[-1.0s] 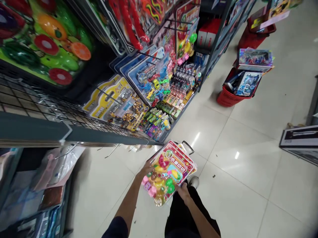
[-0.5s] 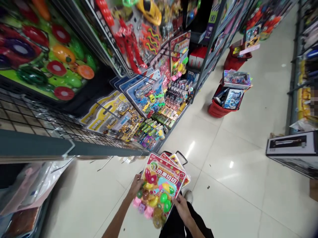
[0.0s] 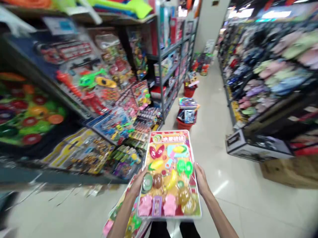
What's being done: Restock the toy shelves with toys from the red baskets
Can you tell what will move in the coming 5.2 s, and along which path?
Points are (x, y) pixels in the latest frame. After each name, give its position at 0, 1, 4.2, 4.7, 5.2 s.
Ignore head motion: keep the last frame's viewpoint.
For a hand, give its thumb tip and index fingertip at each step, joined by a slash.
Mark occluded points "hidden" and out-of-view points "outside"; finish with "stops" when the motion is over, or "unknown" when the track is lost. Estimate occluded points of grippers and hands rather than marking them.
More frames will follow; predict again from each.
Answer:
fruit-cutting toy pack: (170, 175) (219, 134) (155, 107) (147, 105) (145, 102)
left hand: (148, 167)/(148, 167) (214, 120)/(211, 122) (151, 99)/(149, 101) (144, 98)/(144, 100) (146, 96)/(145, 98)
right hand: (194, 164)/(189, 165) (254, 129)/(247, 130) (159, 95)/(158, 93) unknown

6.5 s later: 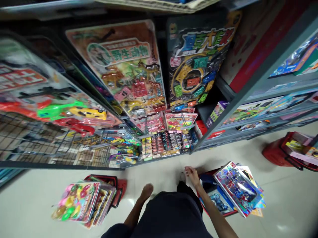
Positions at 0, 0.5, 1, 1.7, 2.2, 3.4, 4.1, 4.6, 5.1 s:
fruit-cutting toy pack: (77, 202) (77, 202) (74, 202) (22, 233) (106, 237) (181, 146) (183, 134) (183, 132) (181, 124)
right hand: (186, 167)/(185, 170) (111, 211)/(115, 211) (79, 200)/(84, 199) (5, 230)/(21, 220) outside/(79, 217) (193, 137)/(196, 135) (195, 130)/(199, 126) (193, 127)/(197, 124) unknown

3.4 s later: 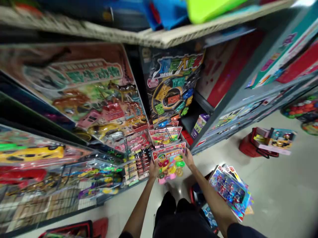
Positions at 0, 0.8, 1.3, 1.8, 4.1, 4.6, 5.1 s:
fruit-cutting toy pack: (170, 163) (171, 152) (170, 149) (166, 140) hidden hidden hidden
left hand: (159, 158)/(158, 158) (159, 150)/(159, 153) (158, 146)/(157, 146) (157, 145)/(154, 144) unknown
right hand: (181, 151)/(183, 147) (182, 142)/(185, 137) (180, 139)/(183, 135) unknown

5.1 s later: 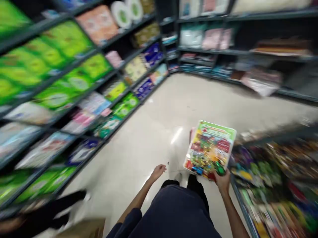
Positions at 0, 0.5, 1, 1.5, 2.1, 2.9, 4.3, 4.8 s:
green farm toy pack: (210, 150) outside hidden hidden hidden hidden hidden hidden
left hand: (167, 164)/(166, 168) (207, 201)/(209, 195) outside unknown
right hand: (214, 169)/(222, 167) outside outside unknown

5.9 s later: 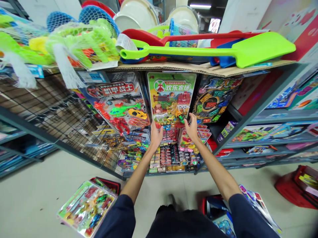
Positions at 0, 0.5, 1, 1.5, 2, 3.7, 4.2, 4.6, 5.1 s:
green farm toy pack: (87, 208) (87, 208) (87, 208) (87, 208) (87, 208) (80, 203) (73, 205) (68, 215) (169, 188)
left hand: (163, 124)/(155, 117) (158, 96)/(160, 97) (160, 97)/(160, 94) (164, 67)/(165, 75) (165, 80)/(163, 79) (77, 224)/(76, 229) (68, 221)/(65, 228) (54, 230)/outside (151, 196)/(150, 183)
right hand: (185, 119)/(188, 112) (190, 88)/(185, 85) (188, 83)/(187, 77) (189, 69)/(189, 74) (184, 77)/(188, 77) (134, 223)/(138, 224) (142, 221)/(145, 222) (147, 209)/(149, 212) (189, 177)/(190, 165)

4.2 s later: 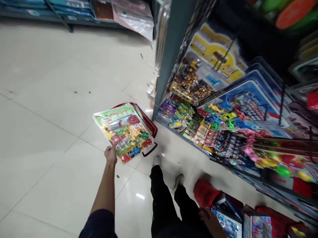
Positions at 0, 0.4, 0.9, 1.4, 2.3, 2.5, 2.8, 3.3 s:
green farm toy pack: (124, 132) (175, 220) hidden hidden hidden hidden hidden hidden
left hand: (117, 142)/(114, 148) (148, 224)/(131, 214) outside unknown
right hand: (201, 211)/(199, 209) (229, 225)/(221, 219) outside unknown

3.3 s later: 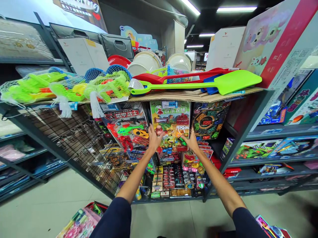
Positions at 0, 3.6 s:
pink toy pack: (79, 225) outside
left hand: (164, 132)/(151, 123) outside
right hand: (182, 134)/(190, 125) outside/(197, 225)

